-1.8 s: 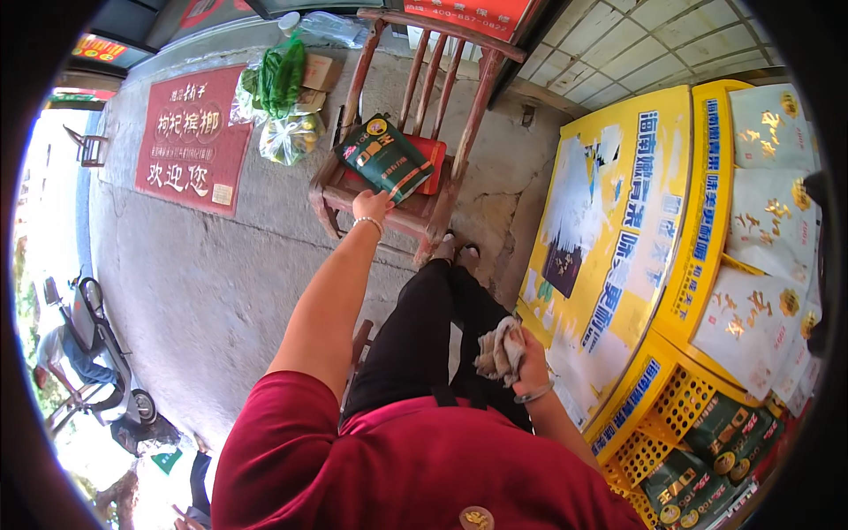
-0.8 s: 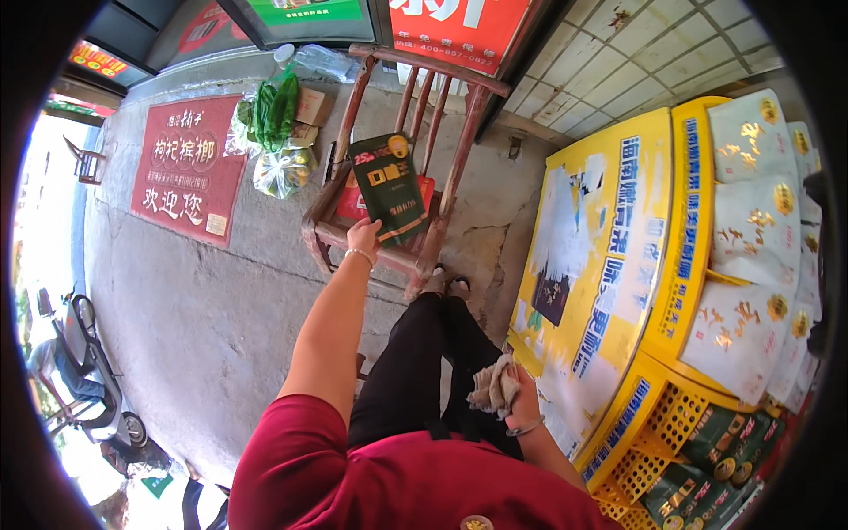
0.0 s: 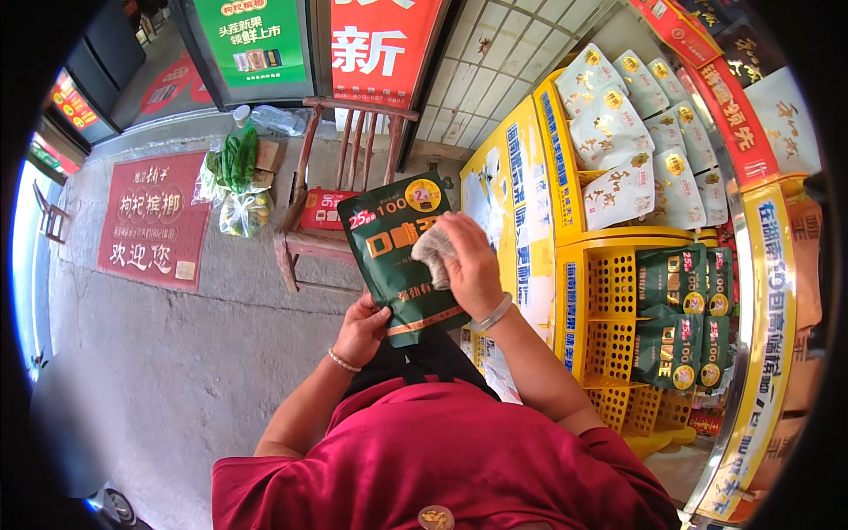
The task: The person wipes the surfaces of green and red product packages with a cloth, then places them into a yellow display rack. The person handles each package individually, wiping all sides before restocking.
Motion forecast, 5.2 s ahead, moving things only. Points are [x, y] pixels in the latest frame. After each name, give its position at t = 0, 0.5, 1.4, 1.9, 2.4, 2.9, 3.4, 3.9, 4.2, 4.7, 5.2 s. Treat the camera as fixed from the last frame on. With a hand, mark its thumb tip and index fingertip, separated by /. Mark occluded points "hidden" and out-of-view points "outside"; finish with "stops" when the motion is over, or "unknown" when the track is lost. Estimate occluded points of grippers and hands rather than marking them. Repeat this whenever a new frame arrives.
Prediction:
dark green snack pouch: [404, 257] [431, 277] [447, 284] [459, 291] [452, 273] [473, 311] [432, 264] [408, 254] [415, 271] [407, 259] [385, 244]
beige wiping cloth: [435, 252] [488, 265] [490, 281] [462, 232] [409, 307] [424, 257] [391, 332] [392, 343] [423, 287] [446, 276] [418, 325]
left hand: [387, 309]/[389, 297] [394, 334]/[403, 303] [421, 340]/[428, 314] [409, 321]/[436, 319] [385, 295]/[431, 291] [419, 317]/[446, 324] [365, 280]/[417, 284] [364, 293]/[391, 281] [375, 311]/[393, 290] [359, 295]/[385, 277] [345, 280]/[376, 262]
right hand: [449, 251]/[445, 218] [482, 261]/[491, 232] [494, 283]/[513, 244] [469, 243]/[476, 200] [431, 314]/[412, 282] [445, 259]/[427, 230] [410, 338]/[391, 318] [413, 349]/[391, 327] [439, 288]/[434, 255] [459, 278]/[459, 248] [432, 331]/[422, 303]

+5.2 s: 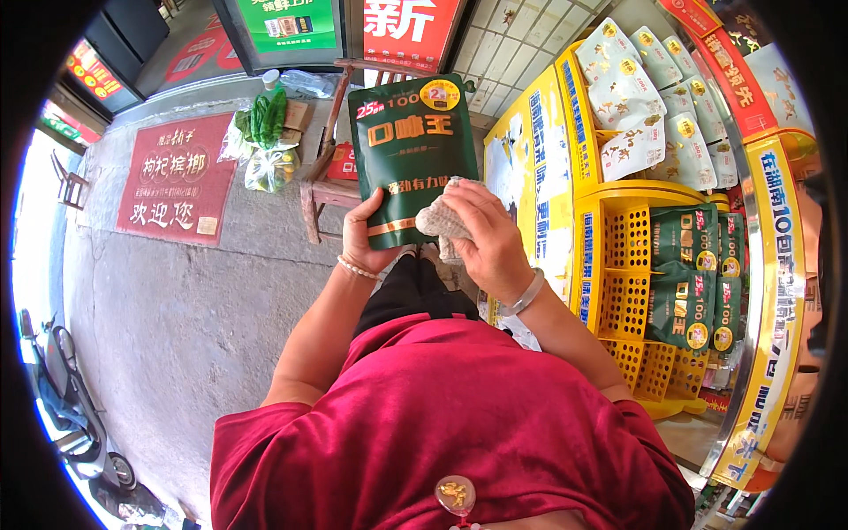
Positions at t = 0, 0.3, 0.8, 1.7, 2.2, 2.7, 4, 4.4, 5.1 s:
dark green snack pouch: [415, 160] [416, 157] [420, 172] [463, 209] [440, 180] [391, 159] [455, 149] [424, 153] [416, 177]
beige wiping cloth: [443, 224] [421, 240] [475, 199] [457, 153] [413, 241] [488, 260] [478, 238] [466, 225] [464, 178]
left hand: [375, 190]/[405, 178] [380, 186]/[412, 177] [379, 201]/[406, 190] [420, 242]/[432, 226] [389, 200]/[423, 202] [344, 187]/[374, 175] [422, 170]/[432, 167] [446, 177]/[431, 165] [391, 200]/[425, 190]
right hand: [455, 234]/[448, 198] [444, 247]/[423, 218] [492, 204]/[484, 172] [475, 161]/[468, 126] [429, 248]/[413, 223] [486, 249]/[484, 209] [490, 201]/[481, 200] [470, 206]/[470, 179] [468, 196]/[472, 156]

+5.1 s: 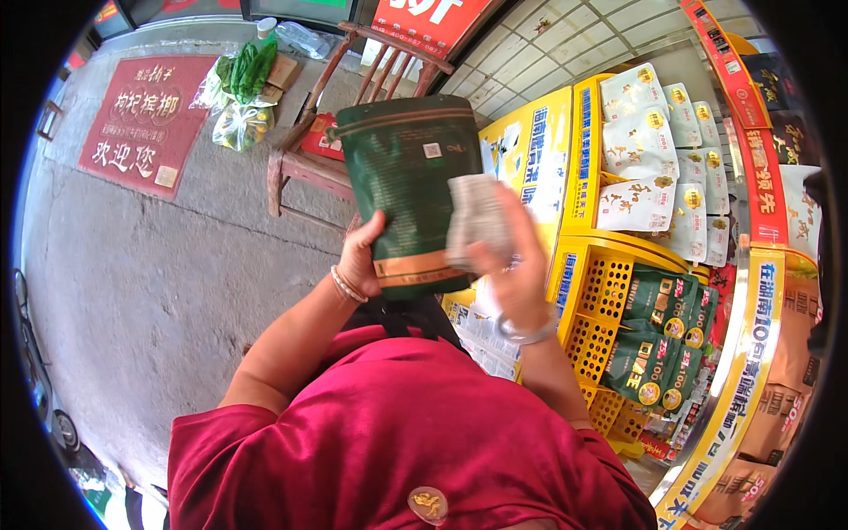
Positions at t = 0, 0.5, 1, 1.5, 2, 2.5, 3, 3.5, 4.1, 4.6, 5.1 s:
dark green snack pouch: [413, 195] [422, 221] [428, 222] [408, 208] [429, 235] [408, 195] [386, 183] [402, 215] [377, 192] [366, 184] [373, 183]
beige wiping cloth: [477, 221] [466, 179] [414, 197] [400, 236] [454, 180] [388, 255] [395, 273] [450, 206] [482, 254] [460, 246] [408, 287]
left hand: [380, 219]/[419, 209] [388, 280]/[425, 250] [371, 217]/[431, 231] [364, 215]/[417, 223] [385, 240]/[426, 246] [354, 188]/[416, 202] [327, 183]/[394, 185] [332, 206]/[395, 204] [311, 192]/[377, 184] [325, 187]/[366, 171] [332, 188]/[368, 174]
right hand: [476, 243]/[493, 198] [480, 201]/[485, 161] [429, 221]/[413, 183] [425, 255]/[401, 226] [475, 196]/[464, 161] [400, 282]/[371, 261] [419, 299]/[386, 281] [474, 221]/[465, 191] [481, 239]/[488, 197] [464, 252]/[475, 225] [408, 281]/[412, 254]

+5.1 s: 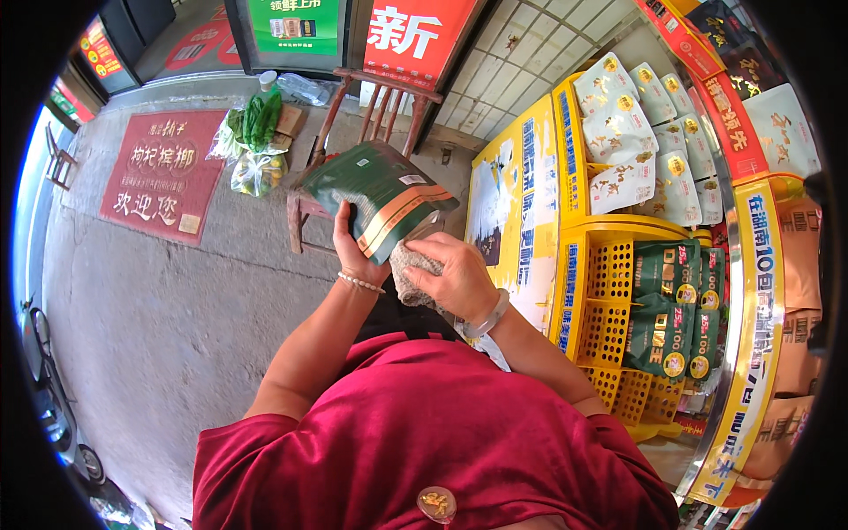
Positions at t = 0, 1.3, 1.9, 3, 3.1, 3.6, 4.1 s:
dark green snack pouch: [378, 196] [401, 180] [460, 185] [433, 195] [429, 202] [428, 206] [443, 204]
beige wiping cloth: [413, 273] [452, 272] [486, 274] [480, 302] [481, 303] [483, 305] [488, 305]
left hand: [344, 203]/[373, 189] [419, 229]/[392, 190] [434, 262]/[407, 191] [378, 216]/[397, 223] [379, 215]/[393, 217] [374, 215]/[389, 219] [382, 241]/[393, 240]
right hand: [413, 267]/[414, 245] [434, 236]/[450, 211] [478, 222]/[474, 221] [466, 264]/[481, 281] [466, 266]/[483, 283] [467, 267]/[487, 283] [478, 269]/[494, 284]

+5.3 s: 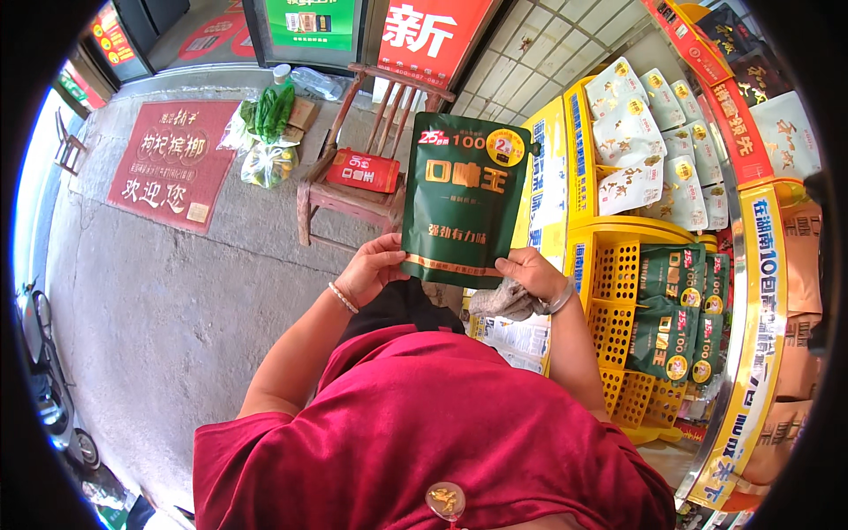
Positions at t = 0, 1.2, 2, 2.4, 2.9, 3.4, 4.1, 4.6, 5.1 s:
dark green snack pouch: [464, 197] [465, 224] [463, 215] [440, 200] [425, 195] [418, 166] [421, 172] [445, 192] [463, 194]
beige wiping cloth: [502, 301] [452, 209] [432, 222] [449, 239] [470, 231] [406, 251] [414, 228] [437, 235] [434, 247]
left hand: [401, 246]/[410, 242] [419, 235]/[440, 241] [415, 231]/[438, 236] [393, 219]/[422, 219] [374, 211]/[402, 209] [376, 198]/[410, 197] [381, 205]/[408, 206] [396, 209]/[424, 209] [393, 203]/[412, 200]
right hand: [494, 262]/[501, 278] [468, 220]/[461, 198] [445, 233]/[439, 224] [466, 248]/[458, 225] [478, 239]/[473, 216] [426, 259]/[413, 234] [427, 238]/[428, 200] [484, 219]/[471, 212] [480, 224]/[472, 221]

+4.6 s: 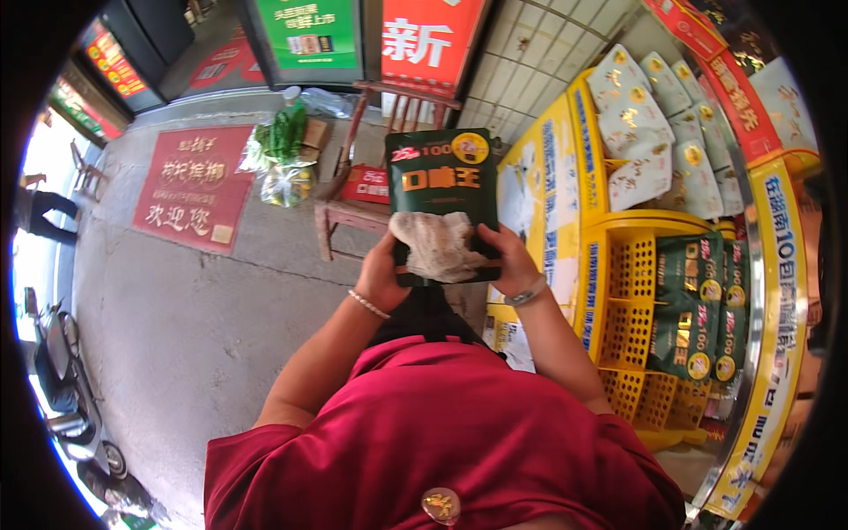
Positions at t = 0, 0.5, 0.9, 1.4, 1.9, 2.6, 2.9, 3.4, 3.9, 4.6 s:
dark green snack pouch: [443, 201] [459, 202] [487, 195] [517, 173] [526, 178] [530, 214] [554, 239] [615, 267] [678, 400] [680, 410]
beige wiping cloth: [439, 245] [436, 257] [451, 236] [414, 222] [431, 228] [433, 250] [455, 263] [451, 266] [450, 273] [442, 272]
left hand: [396, 223]/[424, 220] [392, 217]/[412, 212] [452, 261]/[452, 216] [405, 218]/[411, 199] [424, 226]/[439, 220] [431, 228]/[430, 241] [460, 259]/[467, 253] [443, 258]/[454, 257] stops
right hand: [482, 225]/[470, 220] [478, 230]/[472, 228] [485, 230]/[484, 222] [511, 208]/[513, 198] [508, 214]/[515, 198] [516, 245]/[532, 219] [538, 281]/[535, 274] [601, 298]/[606, 289] [660, 411]/[664, 412] [668, 429]/[665, 436]

